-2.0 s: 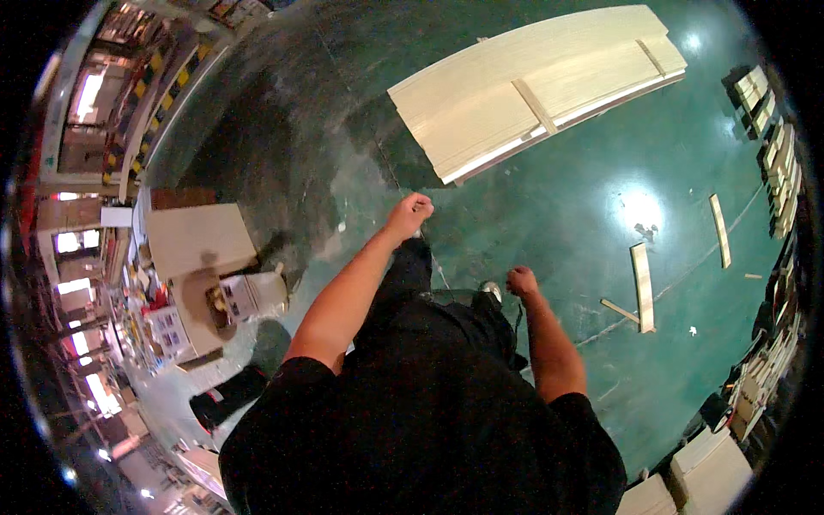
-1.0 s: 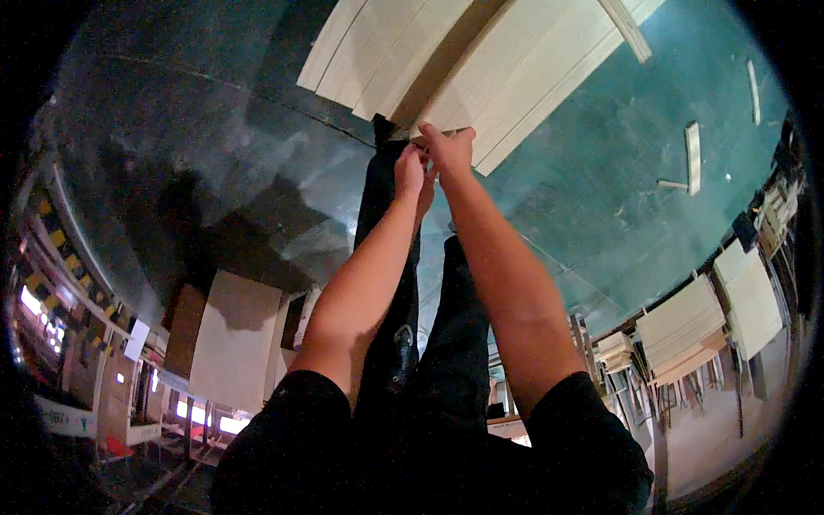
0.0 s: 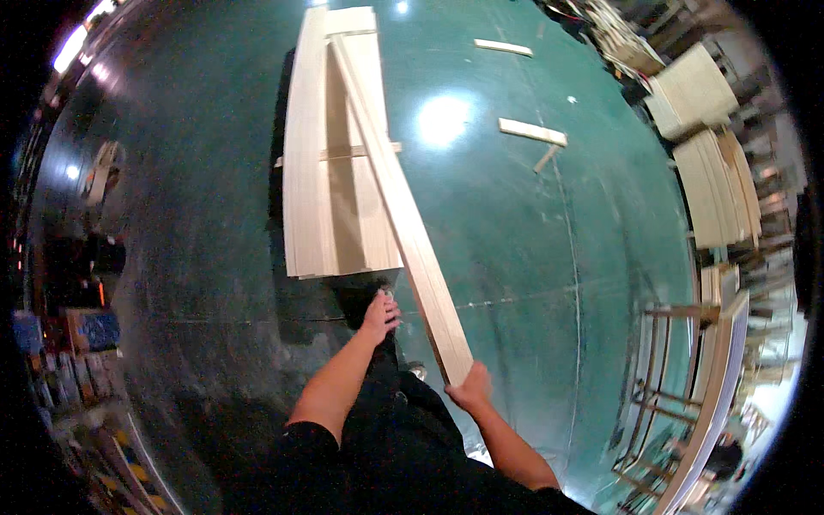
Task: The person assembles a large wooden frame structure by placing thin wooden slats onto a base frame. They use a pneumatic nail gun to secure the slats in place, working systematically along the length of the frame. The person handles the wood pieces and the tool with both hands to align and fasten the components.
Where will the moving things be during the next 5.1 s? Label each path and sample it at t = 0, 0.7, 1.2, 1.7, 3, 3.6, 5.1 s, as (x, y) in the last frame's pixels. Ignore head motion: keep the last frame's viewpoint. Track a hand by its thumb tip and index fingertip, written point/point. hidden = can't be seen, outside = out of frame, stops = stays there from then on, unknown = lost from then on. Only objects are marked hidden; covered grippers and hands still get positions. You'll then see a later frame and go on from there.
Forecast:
long plywood beam: (397, 212) (423, 393) (478, 376) (616, 349) (704, 444) (694, 454) (653, 488)
long plywood beam: (408, 210) (452, 400) (512, 385) (638, 357) (707, 443) (699, 454) (662, 487)
left hand: (380, 291)/(392, 299) (354, 237)/(373, 243) (452, 275)/(453, 272) (657, 298)/(640, 288) (715, 432)/(709, 422) (704, 446)/(700, 437) (691, 452)/(694, 446)
right hand: (448, 388)/(466, 369) outside outside/(543, 507) (618, 464)/(634, 442) (674, 508)/(681, 502) (672, 510)/(676, 504) (666, 509)/(671, 506)

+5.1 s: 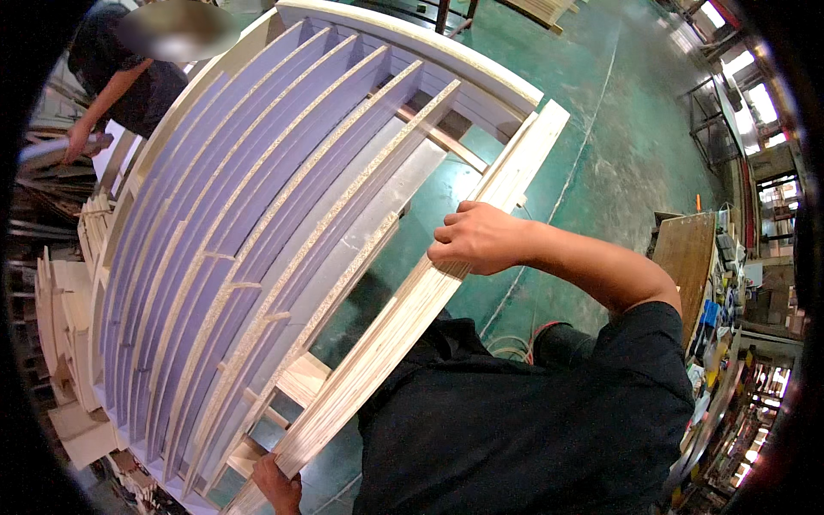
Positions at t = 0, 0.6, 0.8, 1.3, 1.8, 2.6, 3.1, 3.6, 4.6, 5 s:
long plywood beam: (399, 327) (372, 383) (330, 423) (289, 448) (289, 448) (289, 448) (378, 368) (418, 321) (226, 480) (226, 480)
long plywood beam: (386, 317) (346, 382) (307, 422) (206, 386) (180, 361) (212, 257) (142, 146) (136, 154) stops
left hand: (293, 471)/(271, 453) (301, 473)/(282, 457) (273, 460)/(259, 442) (204, 411)/(186, 382) (182, 374)/(170, 344) (136, 348)/(120, 329) (337, 407)/(310, 385) (358, 412)/(330, 391) (405, 397)/(384, 395) (465, 486)/(467, 482)
right hand: (463, 261)/(445, 254) (483, 240)/(472, 234) (527, 226)/(510, 210) (486, 245)/(461, 206) (451, 261)/(424, 225) (330, 198)/(310, 160) (229, 80)/(207, 70) (506, 98)/(512, 73) (359, 302)/(337, 297) (400, 447)/(394, 448)

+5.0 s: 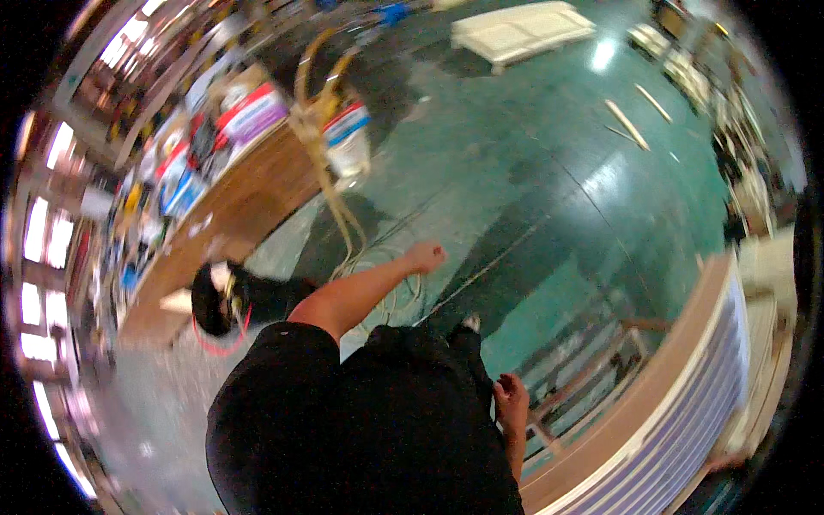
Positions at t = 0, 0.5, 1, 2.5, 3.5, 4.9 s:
yellow pneumatic nail gun: (234, 306) (234, 306) (223, 299) (644, 183) (623, 258) (703, 217)
left hand: (443, 256)/(438, 255) (298, 292)/(300, 292) (232, 277)/(222, 273) (640, 202)/(636, 195) (654, 165)/(655, 165) (723, 265)/(728, 277)
right hand: (497, 385)/(503, 378) (520, 279)/(519, 278) (476, 342)/(482, 343) (644, 181)/(660, 178) (620, 261)/(617, 267) (707, 219)/(701, 219)

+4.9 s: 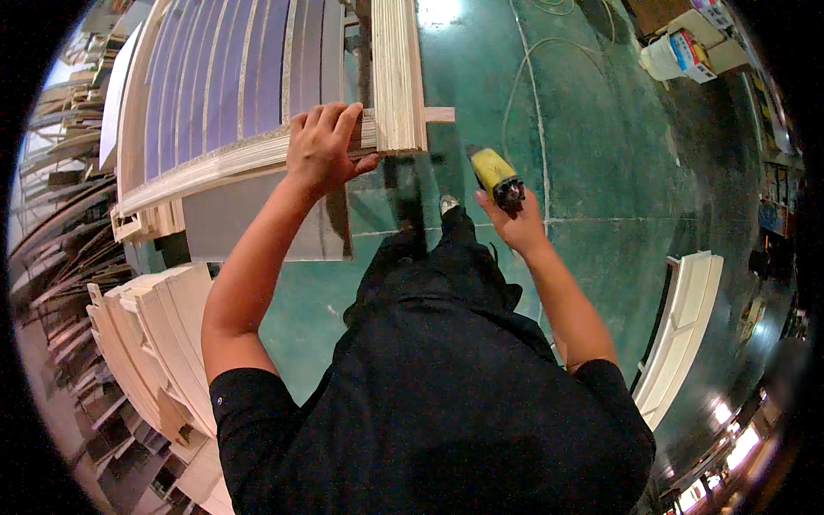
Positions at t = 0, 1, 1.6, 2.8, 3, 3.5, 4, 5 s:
yellow pneumatic nail gun: (496, 178) (451, 120) (455, 121) (446, 114) (447, 116) (453, 119) (454, 132) (504, 178)
left hand: (373, 154)/(358, 107) (393, 156)/(380, 118) (387, 145)/(379, 108) (399, 146)/(381, 109) (401, 148)/(382, 111) (400, 145)/(385, 109) (390, 147)/(385, 104) (393, 145)/(381, 111)
right hand: (478, 198)/(486, 186) (437, 146)/(450, 108) (439, 147)/(453, 115) (423, 130)/(448, 108) (424, 129)/(448, 107) (427, 134)/(452, 109) (443, 142)/(454, 118) (470, 183)/(490, 169)

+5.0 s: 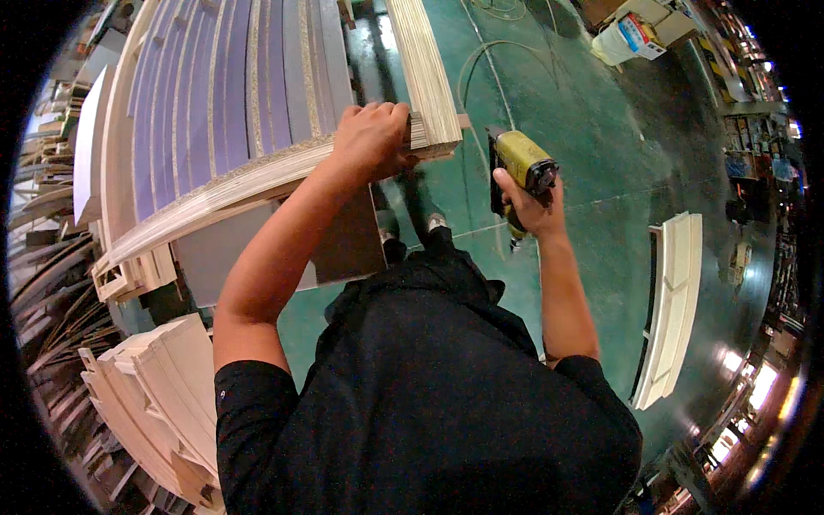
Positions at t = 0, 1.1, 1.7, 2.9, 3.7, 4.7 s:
yellow pneumatic nail gun: (523, 167) (473, 153) (461, 141) (463, 158) (451, 279) (322, 300)
left hand: (413, 151)/(400, 119) (387, 142)/(443, 109) (394, 129)/(447, 101) (392, 136)/(441, 106) (299, 239)/(296, 237) (130, 272)/(121, 263)
right hand: (495, 175)/(507, 162) (441, 164)/(455, 150) (427, 151)/(445, 154) (428, 166)/(445, 166) (441, 291)/(450, 285) (315, 313)/(321, 318)

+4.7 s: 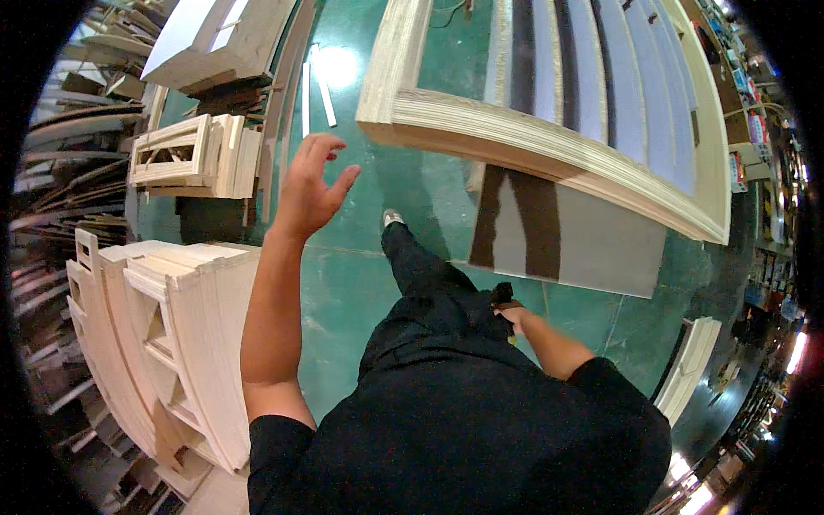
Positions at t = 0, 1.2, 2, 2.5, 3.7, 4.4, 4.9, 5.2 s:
long plywood beam: (400, 45) (400, 12) (401, 17) (406, 2) (401, 10) stops
yellow pneumatic nail gun: (503, 299) (441, 282) (441, 269) (437, 257) (417, 159) (412, 137) (407, 164) (402, 152)
left hand: (353, 170)/(343, 145) (401, 129)/(417, 95) (370, 122)/(416, 91) (377, 113)/(420, 101) (374, 117)/(410, 107) (372, 116)/(420, 107) (365, 116)/(421, 105) (372, 115)/(420, 103)
right hand: (492, 310)/(493, 316) (425, 283)/(426, 288) (426, 272)/(431, 274) (414, 258)/(430, 257) (367, 157)/(424, 154) (367, 139)/(403, 143) (363, 163)/(406, 165) (358, 147)/(400, 153)

